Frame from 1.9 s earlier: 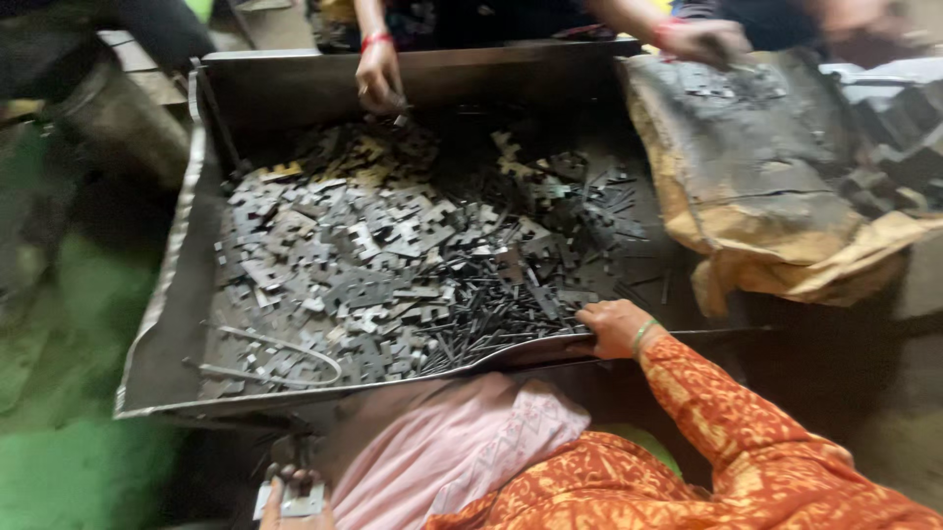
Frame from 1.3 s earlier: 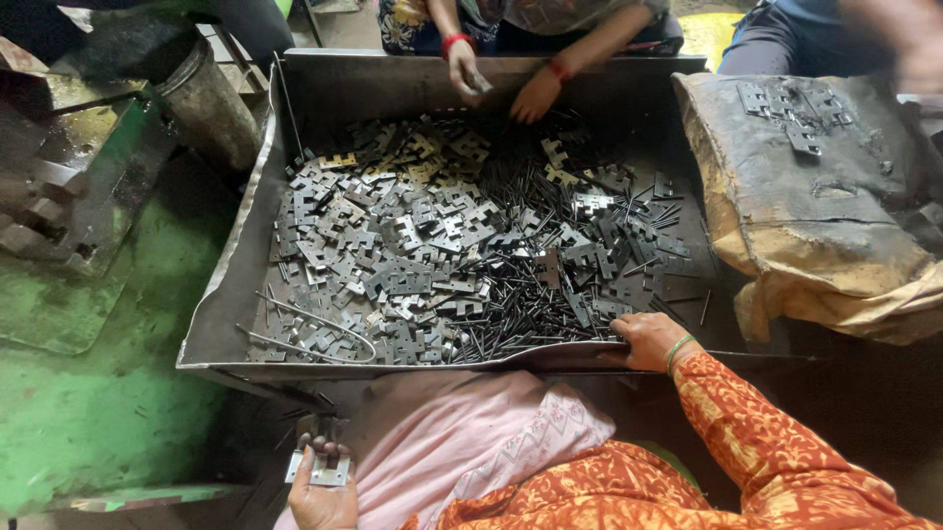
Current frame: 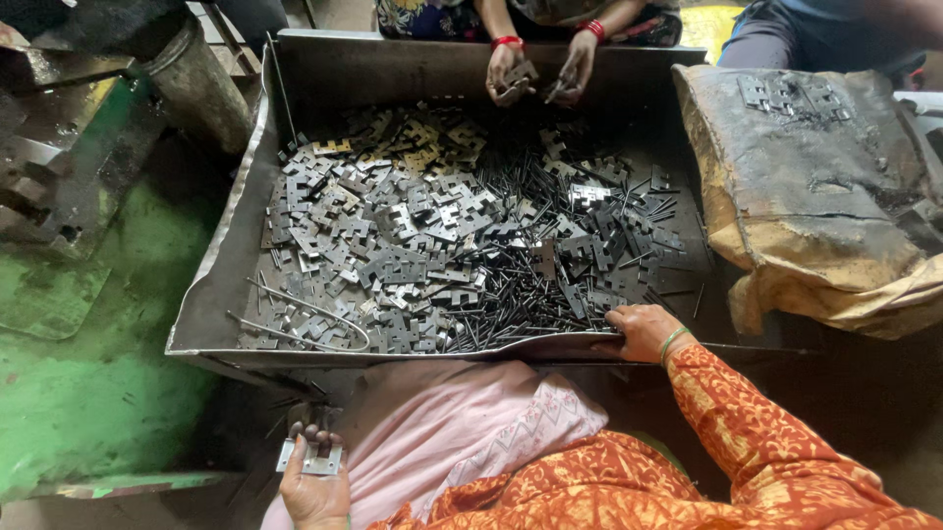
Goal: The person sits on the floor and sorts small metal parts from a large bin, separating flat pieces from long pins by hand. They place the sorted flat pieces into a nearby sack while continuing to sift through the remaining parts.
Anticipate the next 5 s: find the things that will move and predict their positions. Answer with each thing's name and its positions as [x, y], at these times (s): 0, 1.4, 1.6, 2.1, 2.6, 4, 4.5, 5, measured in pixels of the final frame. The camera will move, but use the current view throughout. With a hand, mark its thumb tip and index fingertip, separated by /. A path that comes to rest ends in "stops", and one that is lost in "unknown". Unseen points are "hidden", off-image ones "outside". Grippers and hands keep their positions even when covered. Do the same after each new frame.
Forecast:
flat metal hinge plate: [309, 458] [358, 372] [428, 335] [504, 293] [479, 300] [844, 197] hidden hidden
dark metal hinge plate: hidden [575, 298] [582, 290] [611, 280] [613, 271] hidden hidden hidden
dark metal hinge plate: hidden hidden hidden hidden hidden hidden [605, 309] [618, 290]
left hand: [296, 437]/[295, 424] [363, 366]/[360, 359] [438, 327]/[437, 324] [520, 292]/[501, 288] [494, 264]/[492, 265] [465, 274]/[466, 274] [549, 325]/[535, 321] [540, 319]/[541, 318]
right hand: [599, 346]/[616, 323] [570, 321]/[578, 292] [580, 306]/[577, 295] [603, 289]/[590, 279] [612, 269]/[604, 251] [619, 304]/[612, 278] [596, 329]/[593, 310] [621, 294]/[617, 292]

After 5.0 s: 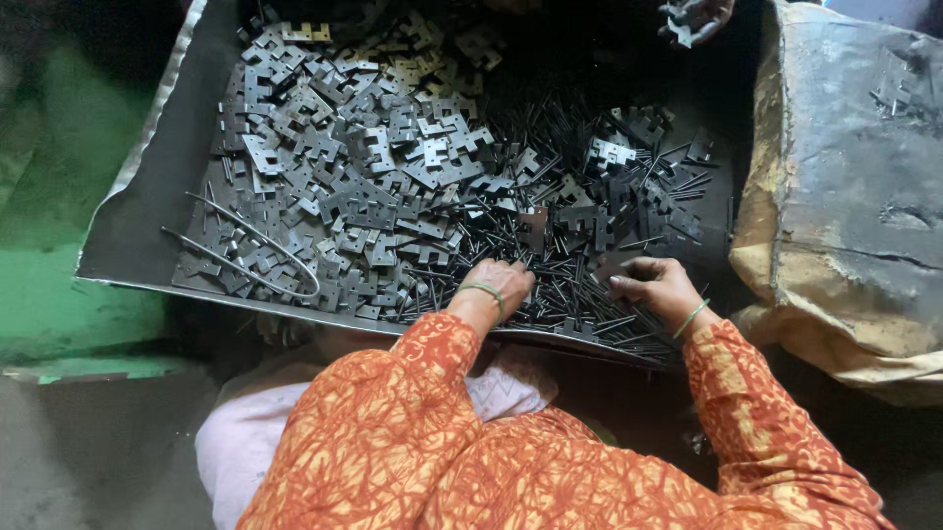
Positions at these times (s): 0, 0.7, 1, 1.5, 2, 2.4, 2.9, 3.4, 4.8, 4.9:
U-shaped metal rod: [248, 247] [248, 247] [248, 247] [248, 247] [248, 247] [248, 247] [248, 247] [248, 247] [477, 263] [496, 261]
thin metal pin: hidden [498, 245] [445, 242] [459, 245] hidden hidden hidden hidden hidden hidden
flat metal hinge plate: hidden [484, 252] [404, 242] [447, 253] [416, 244] [389, 249] [420, 255] hidden hidden hidden
dark metal hinge plate: [611, 274] [610, 270] [565, 256] [556, 260] [565, 255] [540, 257] [539, 238] [549, 246] [488, 295] [508, 287]
left hand: [518, 289]/[520, 287] [508, 258]/[502, 254] [420, 229]/[423, 234] [460, 252]/[446, 253] [422, 258]/[418, 248] [386, 258]/[383, 243] [421, 252]/[423, 235] [496, 270]/[459, 226] [455, 258]/[463, 252] [485, 264]/[491, 254]
right hand: [614, 280]/[611, 275] [603, 274]/[604, 255] [564, 261]/[556, 246] [544, 267]/[547, 252] [564, 266]/[560, 255] [525, 260]/[527, 246] [547, 241]/[536, 219] [571, 261]/[559, 237] [464, 319]/[449, 291] [480, 304]/[475, 280]

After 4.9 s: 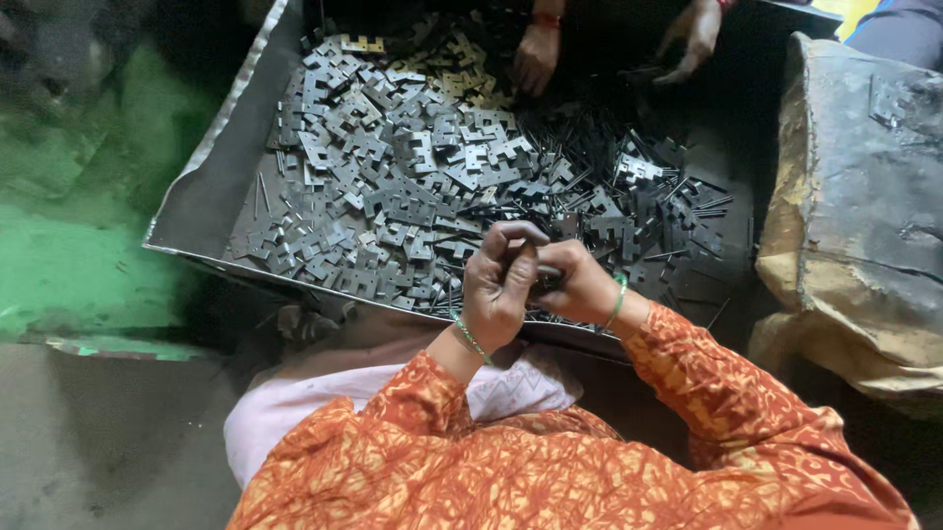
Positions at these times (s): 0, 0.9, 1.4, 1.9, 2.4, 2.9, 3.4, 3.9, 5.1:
U-shaped metal rod: [528, 262] [526, 209] [577, 165] [533, 193] [541, 169] [574, 185] [637, 230] [522, 219] [495, 241]
left hand: [534, 250]/[540, 242] [519, 179]/[518, 173] [595, 154]/[578, 114] [538, 167]/[524, 178] [531, 130]/[528, 145] [572, 152]/[575, 164] [392, 247]/[375, 227] [398, 240]/[391, 235] [402, 240]/[395, 239]
right hand: [518, 295]/[514, 272] [489, 217]/[525, 199] [526, 167]/[552, 150] [506, 196]/[524, 190] [517, 164]/[529, 163] [534, 197]/[562, 183] [624, 226]/[641, 206] [505, 207]/[509, 190] [480, 236]/[491, 201]

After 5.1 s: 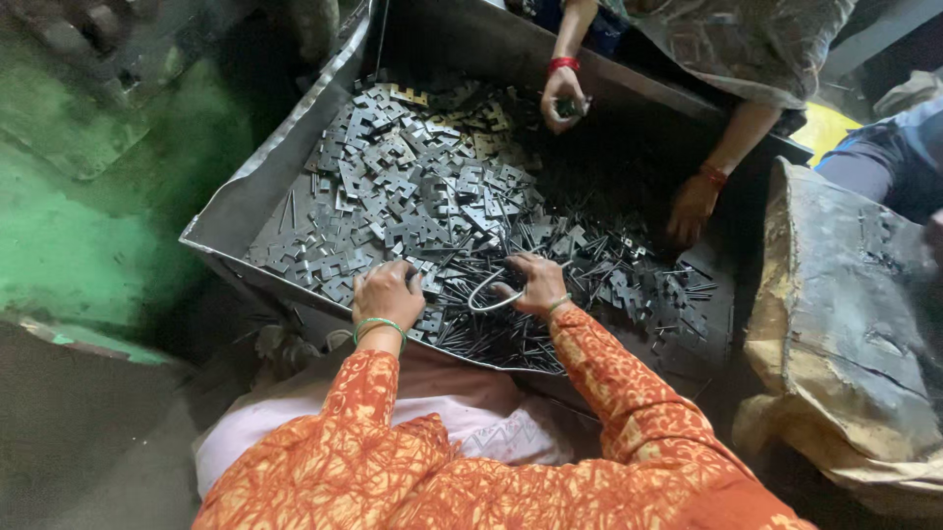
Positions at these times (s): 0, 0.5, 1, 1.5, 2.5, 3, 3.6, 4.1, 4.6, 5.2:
U-shaped metal rod: [498, 291] [546, 319] [488, 274] [542, 293] [592, 250] [510, 292] [480, 178] [410, 153] [451, 261] [486, 321]
left hand: [420, 276]/[412, 273] [421, 278]/[410, 275] [418, 277]/[409, 275] [423, 274]/[414, 270] [427, 276]/[419, 274] [442, 254]/[490, 258] [470, 263]/[461, 238] [381, 262]/[381, 232] [378, 258]/[366, 231] [360, 255]/[339, 232]
right hand: [493, 284]/[508, 253] [533, 313]/[530, 295] [475, 268]/[484, 243] [521, 290]/[516, 278] [580, 247]/[573, 255] [511, 299]/[478, 266] [494, 250]/[487, 240] [402, 196]/[428, 132] [494, 307]/[476, 247] [541, 378]/[534, 306]

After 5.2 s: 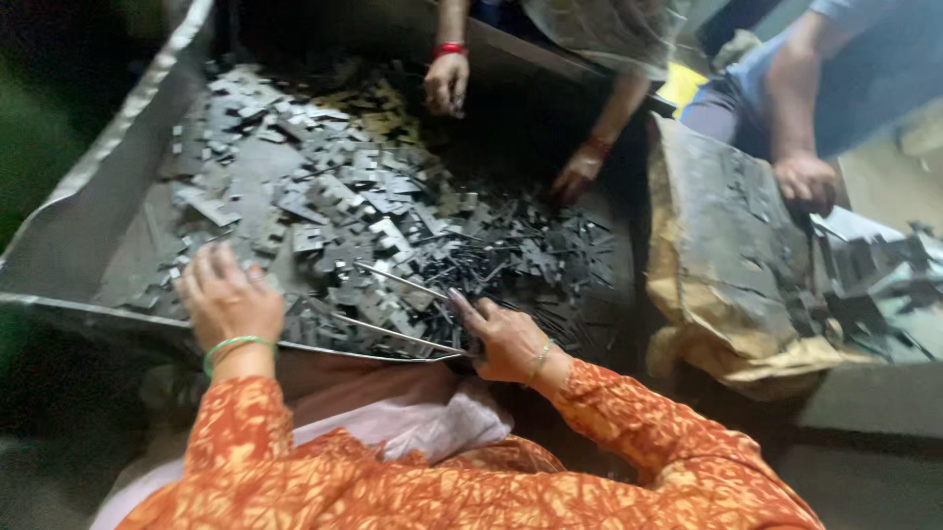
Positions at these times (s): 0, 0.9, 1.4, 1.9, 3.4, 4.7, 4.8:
U-shaped metal rod: [413, 312] [580, 263] [595, 276] [626, 302] [225, 265] stops
flat metal hinge plate: hidden hidden hidden hidden [414, 280] [448, 307] [443, 311]
left hand: [255, 267]/[224, 245] [263, 282]/[242, 269] [269, 283]/[247, 271] [271, 282]/[252, 273] [425, 292]/[420, 287] [407, 288]/[421, 268] [424, 308]/[423, 275]
right hand: [477, 357]/[458, 288] [555, 299]/[570, 313] [595, 324]/[620, 310] [606, 327]/[613, 332] [506, 304]/[506, 272] [508, 304]/[505, 270] [510, 302]/[501, 277]

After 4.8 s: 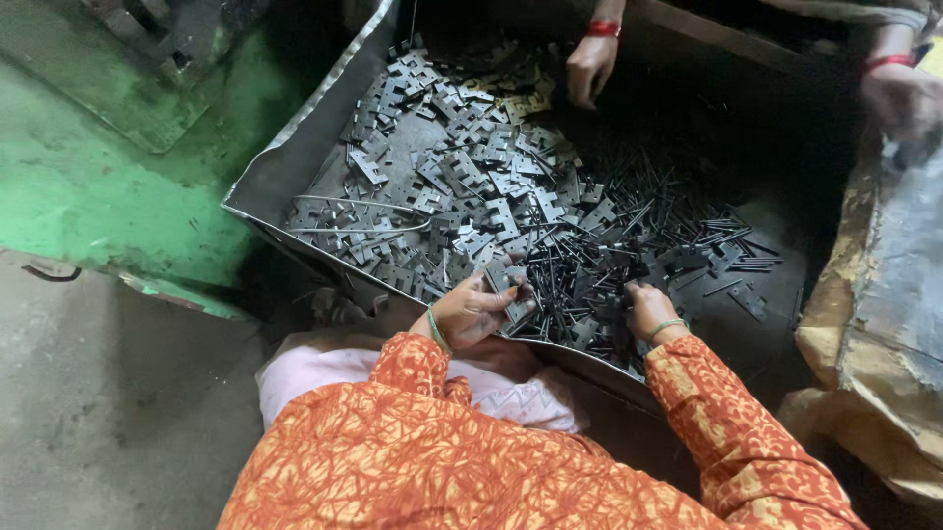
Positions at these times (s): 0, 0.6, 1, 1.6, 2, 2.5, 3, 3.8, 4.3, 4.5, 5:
flat metal hinge plate: [508, 291] [520, 293] [524, 304] [501, 276] [462, 263] [460, 263] [511, 280] outside hidden hidden hidden
dark metal hinge plate: [628, 294] [558, 297] [603, 287] hidden hidden hidden hidden hidden hidden hidden hidden
dark metal hinge plate: hidden hidden hidden [613, 304] [663, 280] [602, 258] [548, 289] hidden hidden hidden hidden
flat metal hinge plate: hidden hidden hidden hidden hidden hidden hidden [551, 276] [514, 283] [540, 291] outside
dark metal hinge plate: hidden hidden hidden hidden hidden hidden hidden hidden [624, 258] [557, 296] outside
left hand: [510, 289]/[520, 258] [528, 289]/[537, 272] [524, 269]/[546, 274] [504, 282]/[515, 261] [485, 264]/[480, 248] [488, 266]/[481, 245] [540, 278]/[539, 270] [560, 274]/[552, 268] [507, 253]/[512, 242] [535, 254]/[559, 259] [477, 268]/[475, 270]
right hand: [619, 308]/[616, 281] [548, 323]/[545, 294] [616, 297]/[577, 290] [608, 319]/[596, 287] [656, 265]/[669, 240] [591, 255]/[601, 232] [555, 301]/[547, 267] [662, 266]/[673, 256] [618, 255]/[623, 231] [561, 303]/[563, 253] outside

